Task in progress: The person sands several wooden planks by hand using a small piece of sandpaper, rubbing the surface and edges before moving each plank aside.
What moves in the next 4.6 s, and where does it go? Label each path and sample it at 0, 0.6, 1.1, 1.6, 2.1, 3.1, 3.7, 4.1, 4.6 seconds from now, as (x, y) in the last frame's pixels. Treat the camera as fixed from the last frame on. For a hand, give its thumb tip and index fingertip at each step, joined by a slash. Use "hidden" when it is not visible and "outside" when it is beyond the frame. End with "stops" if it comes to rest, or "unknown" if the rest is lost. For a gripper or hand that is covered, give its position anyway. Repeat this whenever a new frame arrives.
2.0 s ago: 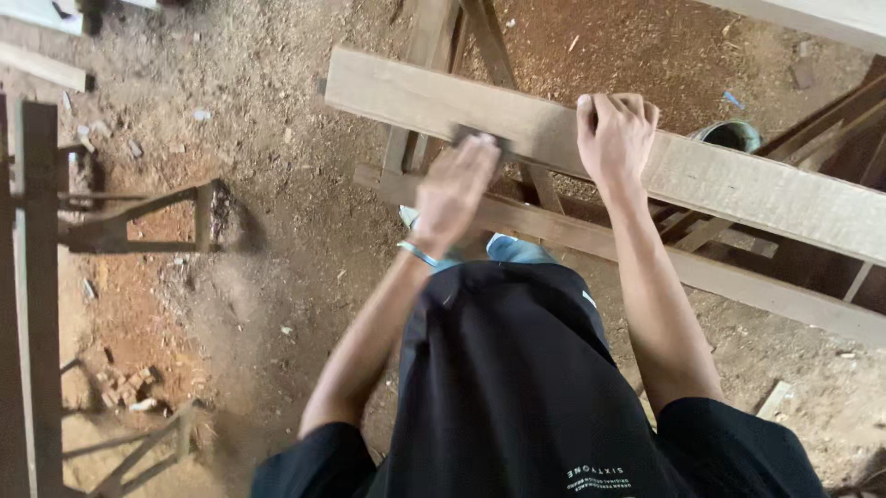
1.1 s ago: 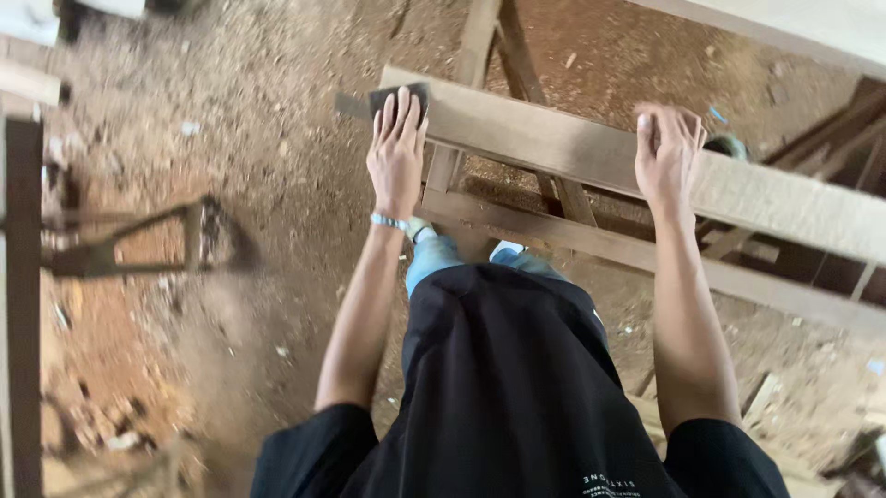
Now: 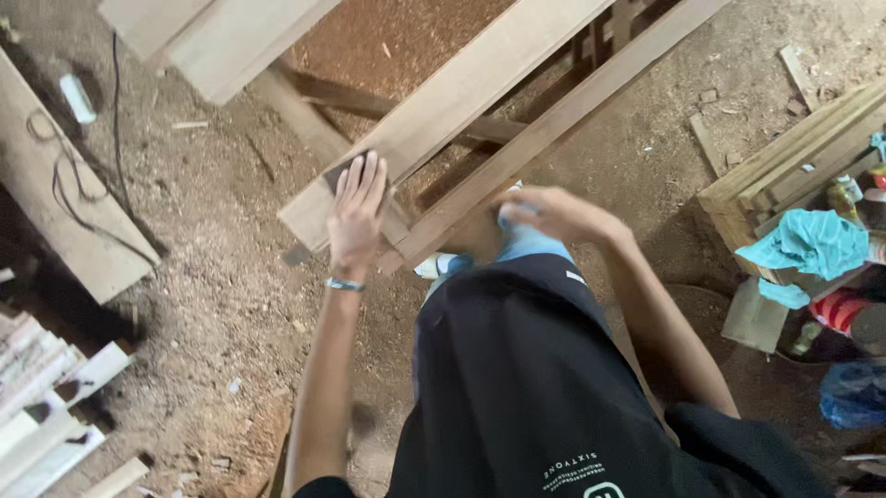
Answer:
long pale wooden plank: (464, 86) (464, 86) (492, 69) (474, 81) (488, 87) (513, 93) (500, 103) (490, 110) (479, 119)
small dark sandpaper piece: (354, 176) (440, 95) (313, 189) (396, 143) (250, 267) (410, 170) (418, 192) (455, 161) (516, 102)
left hand: (390, 183)/(382, 159) (483, 88)/(465, 60) (346, 182)/(314, 178) (418, 139)/(396, 116) (263, 242)/(235, 242) (419, 183)/(431, 153) (419, 212)/(442, 185) (454, 189)/(476, 158) (525, 135)/(543, 102)
right hand: (506, 210)/(499, 200) (633, 16)/outside outside outside outside/(544, 12) outside/(573, 11) unknown

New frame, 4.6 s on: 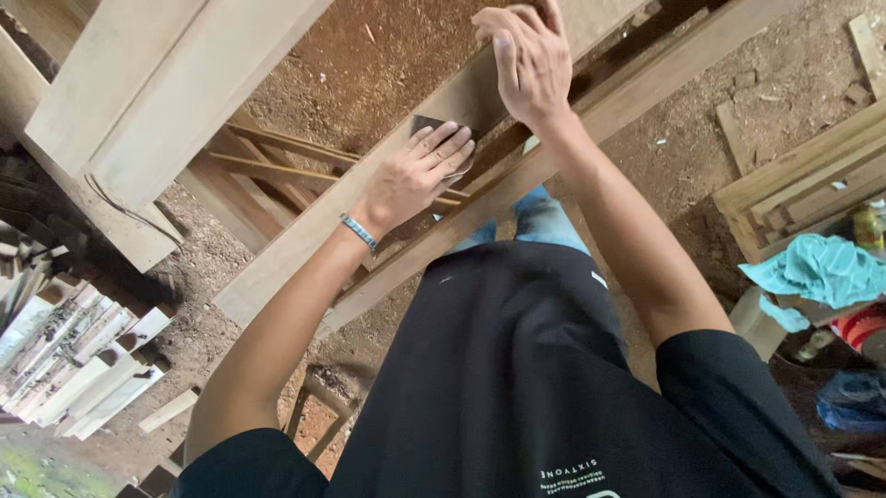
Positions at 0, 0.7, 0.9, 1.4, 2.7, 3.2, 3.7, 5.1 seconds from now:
long pale wooden plank: (464, 108) (462, 111) (454, 117) (414, 140) (421, 146) (456, 126) (502, 82) (538, 65)
small dark sandpaper piece: (442, 142) (376, 180) (394, 170) (455, 91) (276, 277) (322, 232) (348, 226) (456, 119)
left hand: (452, 176)/(470, 144) (378, 200)/(395, 178) (405, 185)/(416, 163) (478, 118)/(479, 81) (291, 291)/(280, 266) (352, 234)/(323, 212) (383, 223)/(355, 200) (488, 119)/(489, 95)
right hand: (511, 28)/(486, 25) (516, 19)/(504, 21) (505, 29)/(488, 26) (513, 22)/(499, 28) (527, 37)/(512, 43) outside/(553, 10) outside/(528, 6) outside

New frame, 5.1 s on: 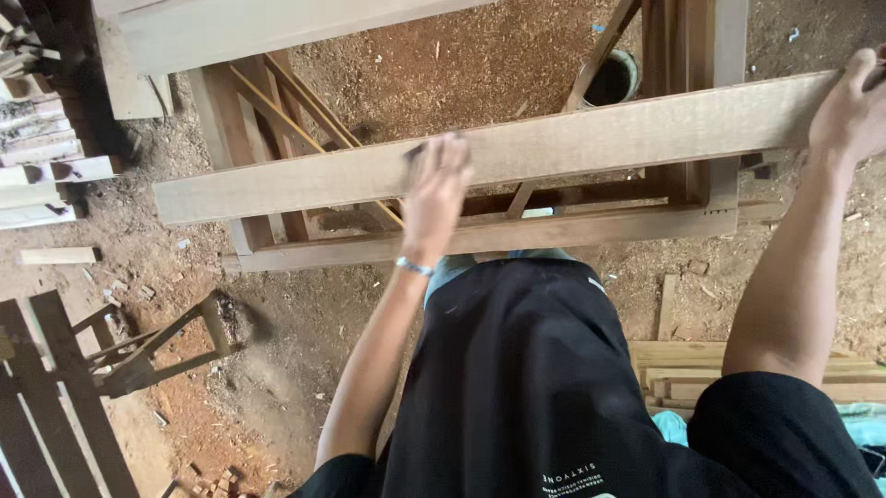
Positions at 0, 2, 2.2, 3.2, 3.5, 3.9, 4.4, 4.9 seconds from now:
long pale wooden plank: (533, 147) (457, 143) (434, 165) (397, 181) (405, 176) (413, 179) (457, 168) (480, 168)
small dark sandpaper piece: (436, 155) (289, 177) (177, 217) (122, 210) (261, 206) (187, 198) (313, 182) (318, 196)
left hand: (461, 169)/(470, 152) (307, 200)/(300, 174) (208, 211)/(195, 196) (144, 199)/(136, 188) (280, 223)/(268, 198) (217, 197)/(194, 177) (341, 200)/(325, 171) (352, 205)/(321, 178)
right hand: (867, 64)/(880, 54) (680, 74)/(723, 55) (580, 110)/(594, 83) (480, 140)/(489, 129) (492, 138)/(502, 129) (478, 141)/(486, 126) (497, 134)/(501, 118) (499, 137)/(496, 122)

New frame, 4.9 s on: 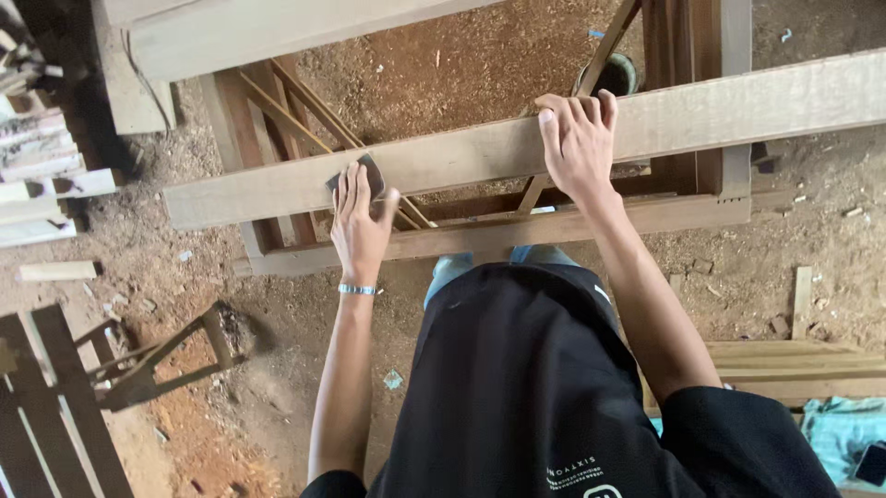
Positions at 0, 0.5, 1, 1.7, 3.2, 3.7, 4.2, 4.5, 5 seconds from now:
long pale wooden plank: (526, 145) (520, 141) (519, 138) (520, 141) (477, 148) (504, 159) (506, 167) (492, 174) (467, 171)
small dark sandpaper piece: (356, 180) (462, 162) (332, 175) (406, 173) (627, 141) (404, 159) (485, 146) (582, 159) (684, 154)
left hand: (390, 189)/(359, 161) (492, 182)/(478, 151) (364, 175)/(346, 152) (404, 195)/(427, 180) (606, 170)/(646, 161) (402, 192)/(430, 173) (480, 186)/(505, 158) (575, 192)/(607, 166) (671, 192)/(703, 169)
right hand: (549, 110)/(542, 98) (534, 119)/(535, 99) (542, 115)/(538, 100) (567, 108)/(554, 102) (788, 147)/(802, 138) (824, 139)/(861, 115) (805, 149)/(829, 137) (786, 160)/(806, 154) (776, 166)/(794, 162)

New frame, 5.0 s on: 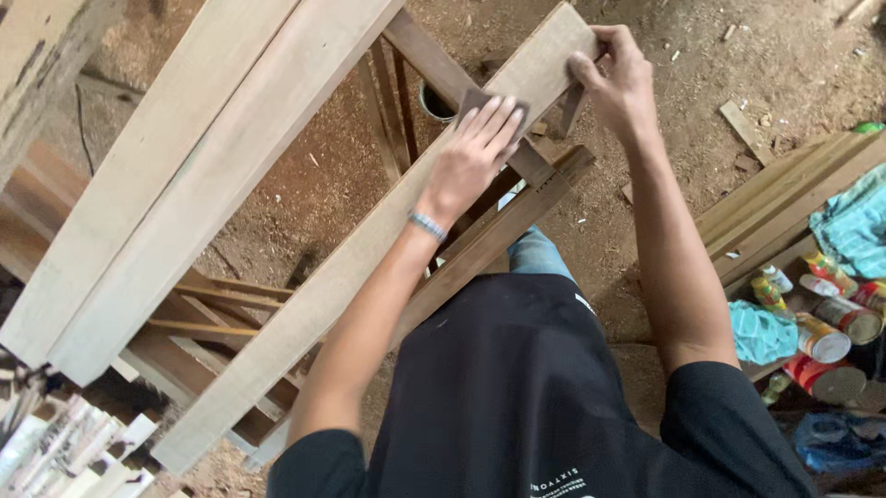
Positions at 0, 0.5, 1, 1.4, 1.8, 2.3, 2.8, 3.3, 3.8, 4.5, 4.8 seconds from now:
long pale wooden plank: (388, 224) (404, 206) (405, 215) (399, 227) (389, 235) (372, 257) (370, 234) (370, 234) (351, 225) (354, 230) (346, 219)
small dark sandpaper piece: (493, 116) (325, 306) (338, 286) (393, 239) (461, 177) (508, 118) (384, 127) (314, 294) (341, 261) (325, 268) (320, 234)
left hand: (511, 152)/(517, 115) (351, 318)/(346, 293) (354, 305)/(358, 279) (407, 269)/(418, 239) (472, 211)/(485, 180) (524, 150)/(536, 117) (344, 128)/(384, 94) (297, 302)/(316, 281) (305, 362)/(272, 356) (272, 349)/(253, 341) (283, 342)/(247, 322)
right hand: (577, 58)/(592, 37) (584, 42)/(595, 16) (568, 46)/(571, 24) (551, 74)/(554, 57) (565, 85)/(562, 79) (614, 91)/(554, 92) (626, 89)/(594, 61) (300, 303)/(291, 285) (333, 272)/(330, 255) (331, 277)/(310, 268) (315, 237)/(310, 224)

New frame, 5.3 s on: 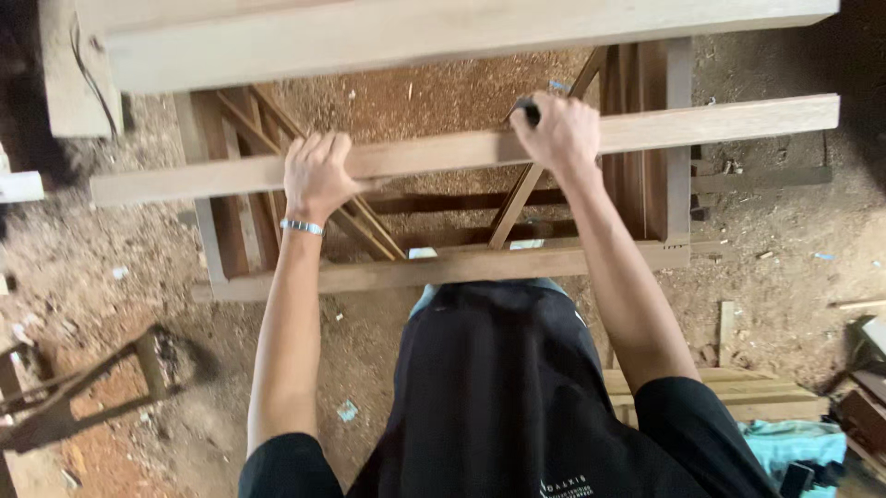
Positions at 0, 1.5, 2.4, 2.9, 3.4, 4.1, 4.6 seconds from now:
long pale wooden plank: (464, 151) (451, 191) (439, 202) (456, 194) (471, 205) (456, 208) (462, 189)
small dark sandpaper piece: (529, 112) (436, 154) (467, 204) (465, 202) (469, 192) (444, 189) (754, 155)
left hand: (390, 186)/(344, 158) (370, 209)/(333, 183) (413, 222)/(410, 158) (406, 223)/(409, 178) (407, 221)/(405, 177) (394, 176)/(400, 167) (376, 156)/(385, 153)
right hand: (519, 108)/(535, 117) (436, 169)/(425, 143) (443, 221)/(452, 186) (464, 230)/(448, 189) (485, 209)/(467, 168) (433, 202)/(427, 166) (739, 151)/(739, 135)

